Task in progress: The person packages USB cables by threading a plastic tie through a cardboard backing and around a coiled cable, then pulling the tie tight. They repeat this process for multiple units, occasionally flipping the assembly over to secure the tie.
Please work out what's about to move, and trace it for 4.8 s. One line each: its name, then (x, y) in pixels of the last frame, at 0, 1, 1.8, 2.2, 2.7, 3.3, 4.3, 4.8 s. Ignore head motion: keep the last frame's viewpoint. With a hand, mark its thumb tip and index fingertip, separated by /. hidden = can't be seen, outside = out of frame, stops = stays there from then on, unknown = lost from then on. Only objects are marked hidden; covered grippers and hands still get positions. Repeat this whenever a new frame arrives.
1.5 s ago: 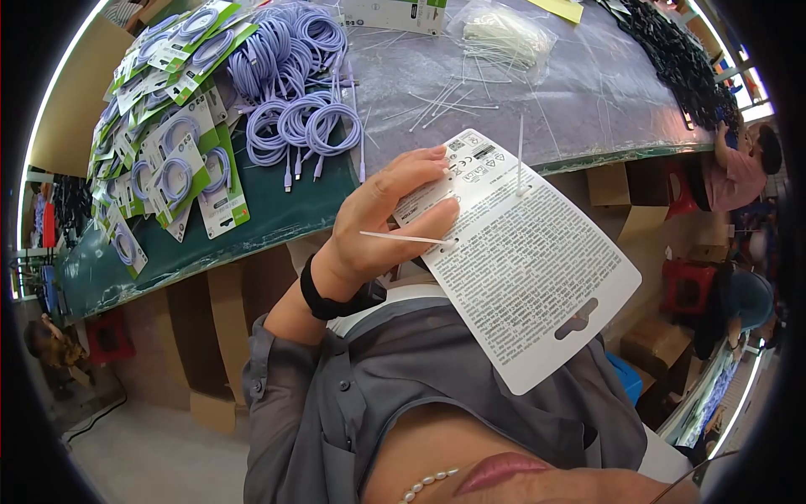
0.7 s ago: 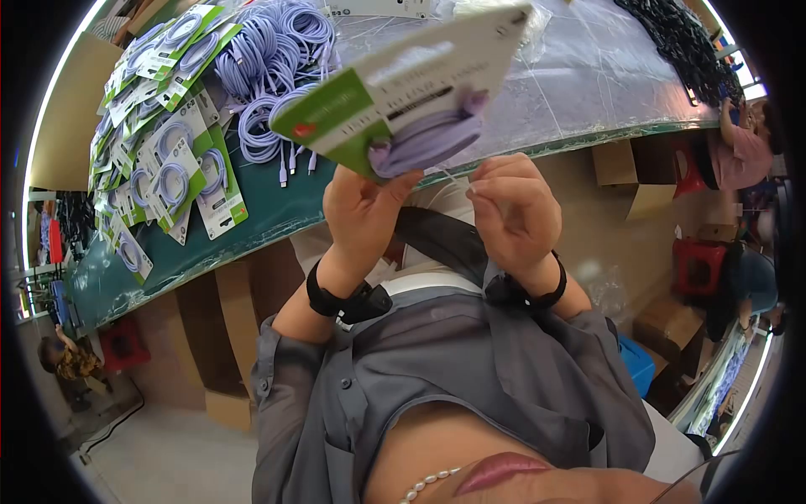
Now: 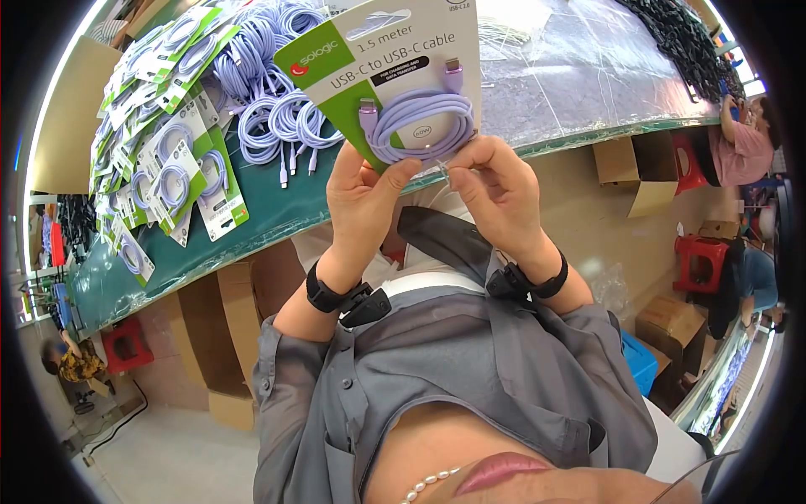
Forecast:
cardboard backing with tied purple cable: (393, 82) (402, 87) (410, 92) (441, 118) (520, 243) (398, 99) (401, 98) (395, 101)
white plastic zip tie: (441, 168) (438, 174) (438, 162) (435, 170) (438, 178) (441, 190) (438, 187) (429, 177)
left hand: (416, 164)/(384, 117) (410, 163)/(386, 114) (416, 162)/(396, 126) (417, 175)/(399, 146) (444, 214)/(451, 209) (412, 177)/(384, 134) (416, 180)/(390, 133) (406, 179)/(378, 129)
right hand: (453, 172)/(455, 168) (455, 182)/(459, 175) (457, 164)/(458, 160) (451, 170)/(452, 163) (465, 194)/(462, 175) (466, 201)/(472, 189) (458, 195)/(460, 188) (450, 174)/(454, 168)

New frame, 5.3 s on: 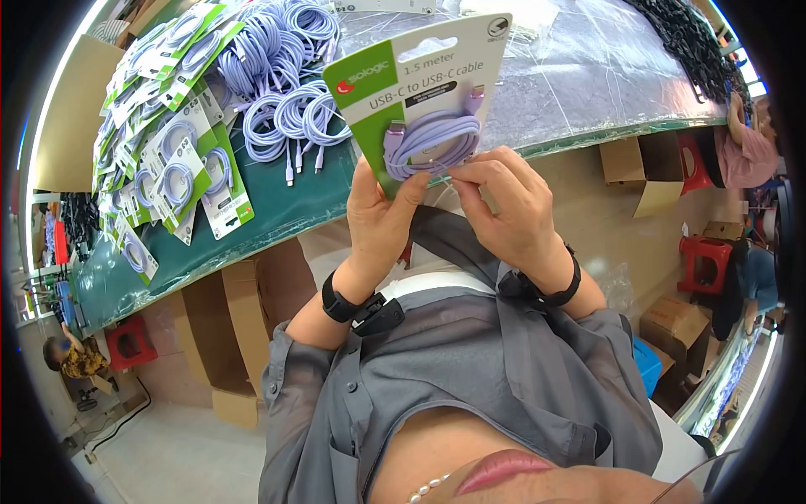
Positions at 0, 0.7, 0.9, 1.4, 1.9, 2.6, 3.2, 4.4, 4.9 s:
cardboard backing with tied purple cable: (419, 103) (444, 122) (456, 127) (430, 111) (412, 105) (409, 104) (417, 113) (424, 117) (437, 126)
left hand: (422, 177)/(400, 139) (428, 181)/(412, 154) (431, 182)/(418, 160) (428, 177)/(408, 143) (418, 164)/(400, 131) (417, 164)/(402, 135) (419, 173)/(411, 140) (422, 177)/(404, 154) (427, 181)/(414, 161)
right hand: (462, 179)/(467, 175) (461, 182)/(462, 176) (461, 182)/(462, 173) (458, 177)/(458, 170) (454, 173)/(454, 168) (456, 176)/(459, 170) (452, 187)/(456, 193) (455, 180)/(457, 174) (443, 175)/(445, 169)

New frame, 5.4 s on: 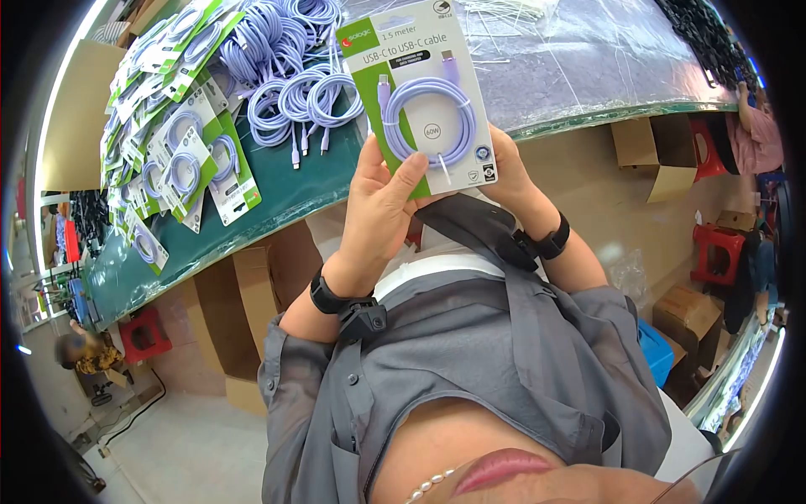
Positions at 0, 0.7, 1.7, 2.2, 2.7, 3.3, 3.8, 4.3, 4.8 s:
cardboard backing with tied purple cable: (419, 103) (393, 85) (189, 28) stops
white plastic zip tie: (443, 168) (391, 111) hidden hidden hidden hidden hidden hidden hidden
coiled purple USB cable: (335, 100) (335, 100) (351, 54) (337, 16) (379, 61) (401, 91) (405, 71) (501, 7) (464, 3)
left hand: (419, 154)/(408, 117) (372, 97)/(383, 84) (254, 70)/(261, 59) (327, 23)/(347, 19) (343, 57)/(368, 58) (379, 74)/(384, 105) (379, 52)/(394, 79) outside outside
right hand: (444, 164)/(438, 132) (481, 89)/(477, 87) (365, 34)/(371, 31) (397, 34)/(408, 20) (402, 30)/(380, 32) (411, 60)/(392, 57) (417, 58)/(405, 43) (536, 7)/outside (492, 8)/(474, 5)

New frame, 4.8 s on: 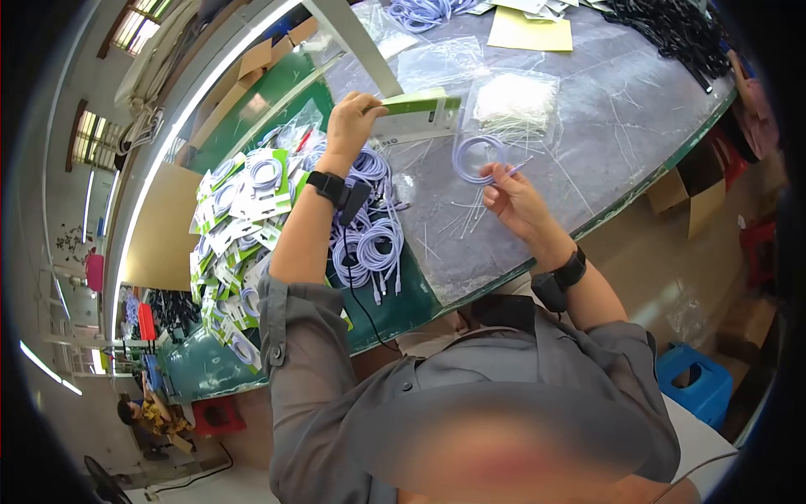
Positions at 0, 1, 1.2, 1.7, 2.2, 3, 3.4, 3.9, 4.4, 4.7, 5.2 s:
coiled purple USB cable: (480, 159) (509, 163) (517, 176) (487, 174) (455, 175) (427, 226) (436, 237) (433, 228) (426, 232) (424, 236) (434, 236)
green and white cardboard backing: (413, 111) (405, 119) (405, 110) (387, 104) (445, 175) (432, 226) (432, 236) (425, 237) (421, 244) (420, 243) (430, 242)
left hand: (382, 108)/(377, 105) (374, 120)/(370, 117) (382, 129)/(378, 123) (347, 116)/(349, 112) (431, 210)/(432, 192) (430, 240)/(431, 232) (428, 251)/(435, 234) (424, 268)/(425, 247) (427, 265)/(429, 240) (426, 255)/(429, 236) (431, 255)/(440, 238)
right hand: (500, 164)/(486, 164) (531, 168)/(516, 167) (535, 181)/(523, 180) (512, 174)/(494, 177) (483, 177)/(460, 176) (491, 231)/(499, 202) (460, 276)/(447, 248) (454, 259)/(446, 243) (448, 257)/(439, 248) (445, 259)/(438, 251) (453, 260)/(449, 253)

